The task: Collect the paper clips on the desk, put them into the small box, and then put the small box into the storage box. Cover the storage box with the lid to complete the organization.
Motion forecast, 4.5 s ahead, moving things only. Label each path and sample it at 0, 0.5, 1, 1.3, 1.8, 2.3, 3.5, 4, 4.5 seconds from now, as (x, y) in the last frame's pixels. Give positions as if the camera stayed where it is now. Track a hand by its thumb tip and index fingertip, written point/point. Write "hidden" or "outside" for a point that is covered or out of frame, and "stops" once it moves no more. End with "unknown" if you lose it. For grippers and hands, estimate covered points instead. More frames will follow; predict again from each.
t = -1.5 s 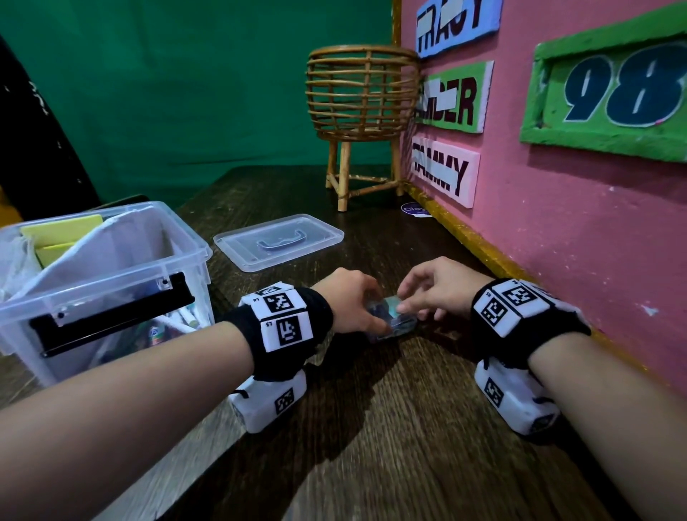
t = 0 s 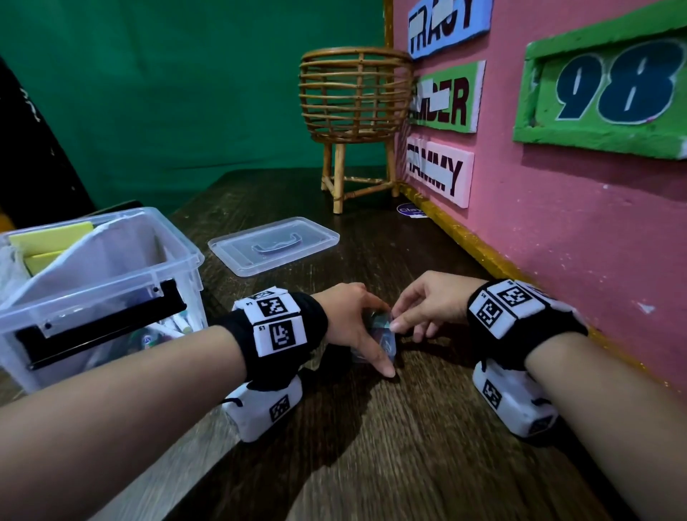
small clear paper clip box: (378, 334) (370, 332) hidden hidden hidden (125, 307) hidden hidden hidden
left hand: (396, 367)/(392, 306) (395, 362)/(372, 289) unknown
right hand: (388, 326)/(387, 322) (382, 291)/(392, 291) unknown

